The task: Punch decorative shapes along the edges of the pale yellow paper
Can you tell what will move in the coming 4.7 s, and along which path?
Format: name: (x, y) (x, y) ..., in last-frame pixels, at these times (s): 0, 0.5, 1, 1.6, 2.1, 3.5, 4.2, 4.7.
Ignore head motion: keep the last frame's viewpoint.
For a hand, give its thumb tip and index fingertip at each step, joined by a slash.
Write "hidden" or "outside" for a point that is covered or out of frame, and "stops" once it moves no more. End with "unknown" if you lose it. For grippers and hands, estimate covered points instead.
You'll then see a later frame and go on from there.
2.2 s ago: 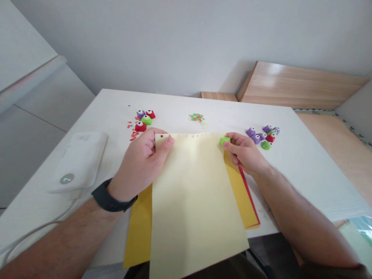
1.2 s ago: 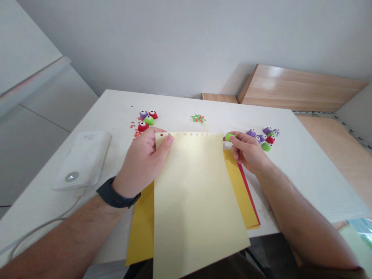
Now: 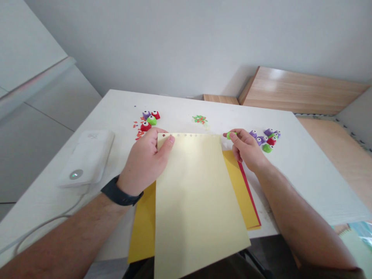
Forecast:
pale yellow paper sheet: (195, 195) (195, 196) (198, 204) (200, 210) (203, 211) (202, 211) (201, 202) (200, 199)
green craft punch: (228, 139) (242, 136) (244, 147) (264, 152) hidden hidden hidden hidden
red craft punch: (146, 126) (146, 126) (146, 126) (146, 126) (146, 126) (216, 132) (238, 138) (235, 140)
left hand: (175, 139)/(171, 140) (175, 139)/(171, 139) (178, 143)/(175, 144) (181, 146)/(179, 146) (181, 148)/(180, 146) (182, 149)/(182, 146) (179, 144)/(176, 144) (178, 143)/(175, 143)
right hand: (230, 133)/(230, 136) (236, 137)/(239, 132) (243, 152)/(241, 144) (266, 152)/(269, 149) (227, 140)/(230, 133) (215, 134)/(215, 129) (238, 138)/(237, 132) (236, 137)/(234, 134)

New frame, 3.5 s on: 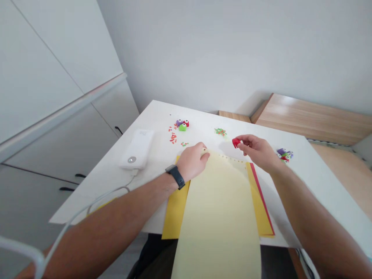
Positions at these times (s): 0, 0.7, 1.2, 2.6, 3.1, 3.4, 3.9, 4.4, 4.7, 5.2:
pale yellow paper sheet: (221, 209) (221, 201) (221, 198) (223, 197) (223, 198) (222, 197) stops
red craft punch: (237, 143) (255, 151) (253, 152) (252, 153) stops
left hand: (208, 153)/(206, 151) (207, 149)/(203, 148) (206, 148)/(203, 148) (208, 148)/(203, 148) (208, 148)/(204, 147) (208, 147)/(204, 147) (208, 146)/(204, 145) stops
right hand: (237, 145)/(236, 141) (257, 151)/(254, 146) (255, 150)/(252, 147) (251, 154)/(250, 150) (252, 154)/(251, 149) (252, 154)/(251, 149) stops

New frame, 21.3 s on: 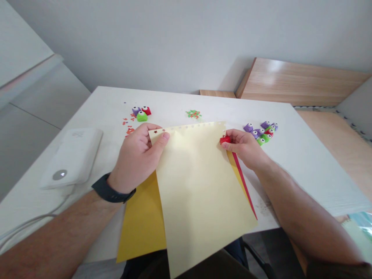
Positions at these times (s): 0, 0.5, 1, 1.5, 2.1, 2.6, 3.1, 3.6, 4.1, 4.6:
pale yellow paper sheet: (200, 188) (200, 188) (198, 187) (197, 190) (197, 194) (197, 196) (197, 196) (196, 195) (194, 189) (195, 187)
red craft punch: (224, 140) (224, 140) (228, 136) (228, 133) (221, 135) (220, 136) (220, 136) (220, 135) (227, 136) (225, 138)
left hand: (170, 137)/(164, 134) (170, 136)/(164, 134) (168, 135)/(163, 134) (168, 136)/(163, 135) (167, 138)/(164, 137) (167, 138)/(165, 138) (167, 138)/(165, 138) (166, 138)/(164, 138) (164, 133)/(160, 132) (163, 131)/(159, 130)
right hand: (220, 145)/(222, 139) (219, 145)/(221, 138) (224, 139)/(225, 132) (228, 132)/(227, 127) (217, 136)/(216, 123) (216, 138)/(214, 125) (216, 138)/(215, 124) (217, 136)/(215, 125) (224, 133)/(225, 129) (223, 140)/(223, 133)

